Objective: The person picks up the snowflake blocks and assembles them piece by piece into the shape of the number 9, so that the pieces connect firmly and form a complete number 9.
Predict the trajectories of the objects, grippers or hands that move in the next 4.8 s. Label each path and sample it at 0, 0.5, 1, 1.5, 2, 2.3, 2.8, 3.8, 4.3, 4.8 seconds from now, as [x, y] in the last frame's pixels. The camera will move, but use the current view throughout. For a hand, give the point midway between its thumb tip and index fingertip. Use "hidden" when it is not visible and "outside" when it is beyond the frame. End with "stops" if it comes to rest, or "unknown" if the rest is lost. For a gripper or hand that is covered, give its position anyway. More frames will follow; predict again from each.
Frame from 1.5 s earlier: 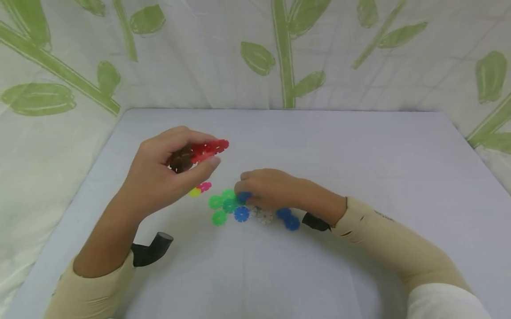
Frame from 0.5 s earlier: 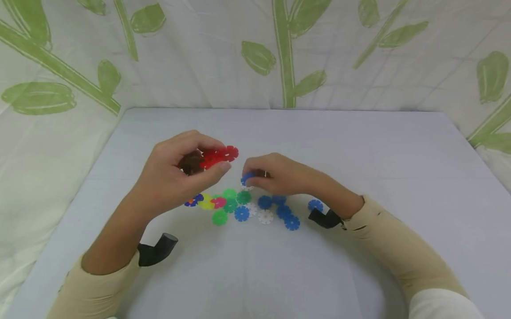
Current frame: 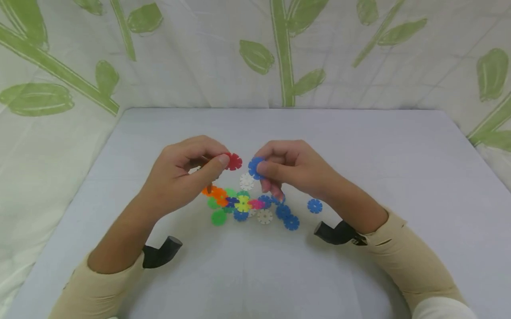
multicolored snowflake block chain: [212, 191] [222, 192] [229, 190] [232, 193] [227, 178] [216, 175] [208, 175] [209, 175] [215, 177] [217, 178]
blue snowflake block: [256, 167] [260, 168] [261, 166] [262, 167] [254, 167] [242, 170] [235, 174] [237, 175] [242, 177] [244, 177]
blue snowflake block: [240, 214] [240, 214] [240, 214] [240, 214] [240, 214] [240, 214] [240, 214] [256, 179] [260, 179] [261, 177]
left hand: [224, 163] [233, 166] [239, 168] [245, 169] [252, 174] [243, 174] [237, 180] [238, 180] [242, 182] [244, 183]
right hand: [253, 172] [257, 168] [258, 164] [258, 166] [255, 166] [263, 153] [240, 215] [251, 189] [257, 188] [257, 185]

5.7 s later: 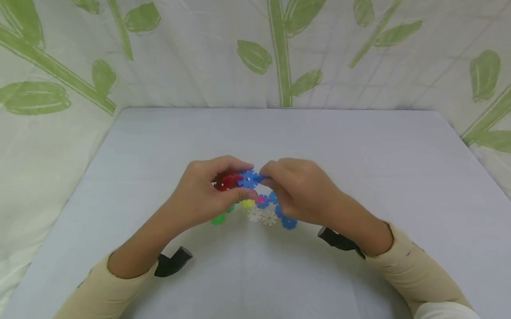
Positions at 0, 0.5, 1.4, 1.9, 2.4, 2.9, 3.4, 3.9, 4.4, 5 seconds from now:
multicolored snowflake block chain: [227, 182] [220, 179] [229, 204] [224, 206] [231, 198] [238, 195] [243, 198] [234, 202] [232, 206] [234, 206]
blue snowflake block: [248, 179] [237, 174] [236, 170] [235, 164] [236, 165] [238, 167] [239, 168] [223, 178] [216, 178] [217, 179]
blue snowflake block: [263, 177] [252, 170] [250, 172] [245, 167] [249, 166] [253, 170] [251, 168] [237, 170] [230, 170] [232, 169]
blue snowflake block: [263, 202] [263, 202] [267, 197] [266, 181] [269, 168] [267, 174] [265, 173] [252, 171] [246, 171] [247, 173]
blue snowflake block: [280, 211] [280, 211] [280, 211] [280, 211] [280, 211] [280, 211] [280, 211] [280, 211] [280, 211] [275, 185]
left hand: [251, 184] [250, 180] [241, 176] [237, 168] [242, 169] [246, 175] stops
right hand: [259, 182] [263, 179] [262, 201] [263, 183] [266, 167] [265, 174] [263, 173] [262, 165] [277, 209] [273, 191]

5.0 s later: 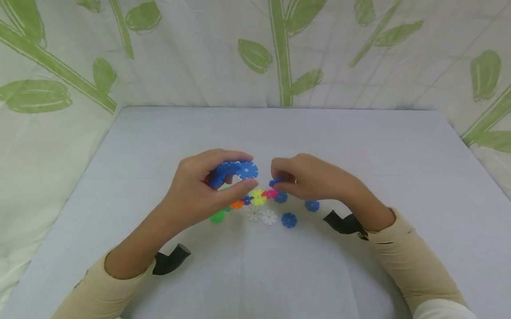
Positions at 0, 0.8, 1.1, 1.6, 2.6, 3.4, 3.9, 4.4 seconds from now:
multicolored snowflake block chain: [235, 205] [236, 205] [239, 205] [229, 183] [231, 205] [234, 202] [243, 202] [242, 202]
blue snowflake block: [248, 171] [251, 172] [254, 174] [248, 177] [229, 173] [216, 179] [224, 183] [222, 181]
blue snowflake block: [275, 183] [270, 170] [272, 172] [266, 174] [246, 170] [246, 170] [254, 175] [252, 173]
blue snowflake block: [280, 197] [280, 197] [280, 197] [280, 197] [281, 193] [273, 171] [269, 178] [264, 177]
left hand: [248, 175] [253, 176] [257, 179] [257, 184] [238, 175] [240, 174] [248, 181] [249, 180]
right hand: [273, 190] [266, 182] [267, 182] [260, 186] [277, 198] [270, 170] [266, 177] [263, 176]

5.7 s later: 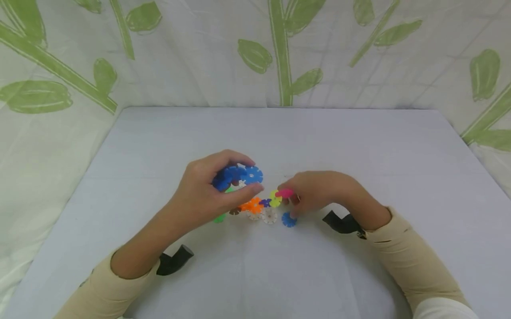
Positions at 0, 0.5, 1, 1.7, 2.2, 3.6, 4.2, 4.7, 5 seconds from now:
multicolored snowflake block chain: [236, 209] [241, 207] [241, 203] [244, 207] [246, 209] [239, 206] [219, 203] [221, 201] [223, 199]
blue snowflake block: [253, 175] [253, 178] [252, 176] [254, 180] [254, 183] [237, 176] hidden hidden hidden
blue snowflake block: [289, 219] [286, 218] [279, 179] [272, 177] [274, 181] [252, 174] [237, 168] stops
blue snowflake block: [312, 204] [312, 204] [312, 204] [312, 204] [312, 204] [312, 204] [312, 204] [302, 200] [288, 167]
left hand: [253, 180] [253, 183] [251, 182] [253, 186] [254, 190] [245, 180] [231, 171] stops
right hand: [284, 210] [282, 221] [275, 189] [270, 186] [270, 188] [262, 180] [306, 196] [303, 199] [288, 174]

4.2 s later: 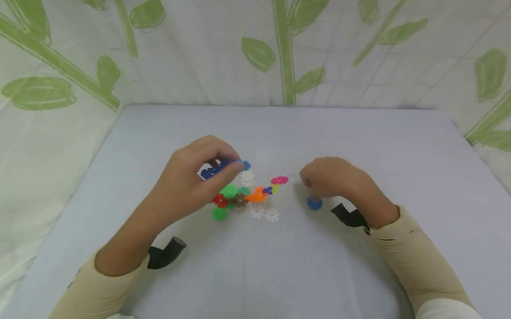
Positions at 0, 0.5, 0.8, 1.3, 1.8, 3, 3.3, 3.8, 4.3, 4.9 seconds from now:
multicolored snowflake block chain: [224, 201] [225, 199] [227, 196] [236, 200] [240, 207] [242, 207] [235, 192] [232, 184] [221, 194] [213, 203]
blue snowflake block: [244, 166] [243, 164] [245, 167] [256, 176] [258, 182] [254, 176] [253, 174] [247, 175] [224, 164] [223, 164]
blue snowflake block: [315, 203] [306, 199] [294, 165] [276, 183] [274, 188] [268, 185] [268, 178] [261, 178] [238, 167] [237, 166]
left hand: [236, 168] [233, 165] [235, 166] [248, 178] [253, 184] [251, 183] [260, 183] [259, 183] [238, 174] [237, 171]
right hand: [309, 195] [306, 198] [292, 172] [272, 182] [271, 187] [263, 182] [265, 171] [265, 166] [262, 202] [252, 214]

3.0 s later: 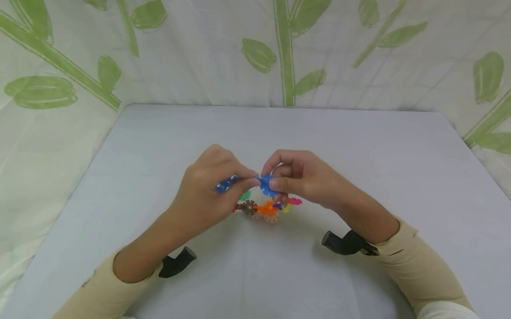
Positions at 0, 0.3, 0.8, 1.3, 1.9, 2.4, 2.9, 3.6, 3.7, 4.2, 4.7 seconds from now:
multicolored snowflake block chain: [243, 207] [236, 192] [233, 184] [222, 194] [215, 203] [218, 202] [222, 207] [232, 209] [232, 208] [223, 207] [223, 179]
blue snowflake block: [255, 176] [254, 175] [248, 175] [225, 165] [224, 164] [224, 164] [231, 168] hidden hidden hidden hidden
blue snowflake block: [269, 185] [269, 178] [262, 178] [240, 167] [239, 167] [238, 166] [245, 170] [253, 177] [254, 178] [240, 172] [231, 175]
white snowflake block: [257, 212] [257, 212] [257, 212] [257, 212] [257, 212] [264, 191] [270, 171] [270, 177] [269, 177] [257, 171] [247, 172]
left hand: [252, 183] [260, 184] [260, 183] [239, 174] [238, 171] [238, 171] [245, 174] [255, 181] [255, 181] [242, 176] [239, 178]
right hand: [264, 182] [266, 171] [266, 167] [262, 203] [252, 215] [265, 205] [266, 178] [263, 183] [263, 183] [277, 161] [277, 217]

